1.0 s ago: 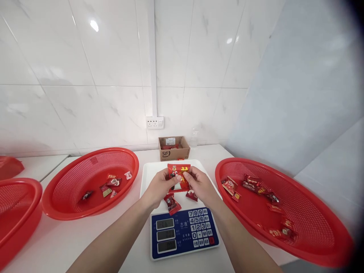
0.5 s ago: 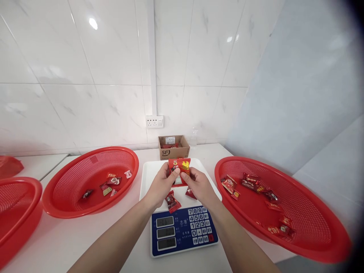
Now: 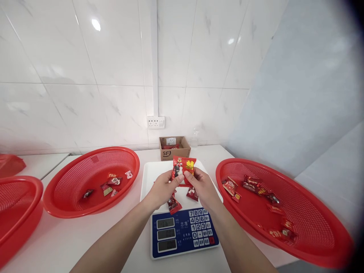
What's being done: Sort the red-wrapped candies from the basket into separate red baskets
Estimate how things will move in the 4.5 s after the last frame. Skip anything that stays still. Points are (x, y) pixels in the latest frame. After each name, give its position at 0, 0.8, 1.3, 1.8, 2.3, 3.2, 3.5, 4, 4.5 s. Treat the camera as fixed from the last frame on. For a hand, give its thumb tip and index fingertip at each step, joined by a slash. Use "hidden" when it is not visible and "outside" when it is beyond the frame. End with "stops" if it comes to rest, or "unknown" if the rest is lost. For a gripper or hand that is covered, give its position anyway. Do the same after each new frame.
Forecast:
large red candy packet with yellow lettering: (184, 171) (181, 169) (182, 170) (184, 179) (183, 185) (180, 179) (183, 178) (181, 187) (181, 175)
left hand: (185, 175)/(186, 176) (178, 173)/(178, 181) (180, 175)/(183, 180) (185, 180)/(188, 178) (184, 178)/(188, 176) (184, 179)/(186, 181) (180, 177)/(181, 180) (175, 204)/(179, 200) (172, 192)/(174, 187)
right hand: (185, 171)/(182, 172) (184, 175)/(181, 181) (184, 176)/(180, 180) (189, 174)/(184, 184) (189, 175)/(184, 185) (184, 182)/(180, 191) (186, 181)/(183, 190) (191, 195)/(184, 189) (186, 179)/(180, 177)

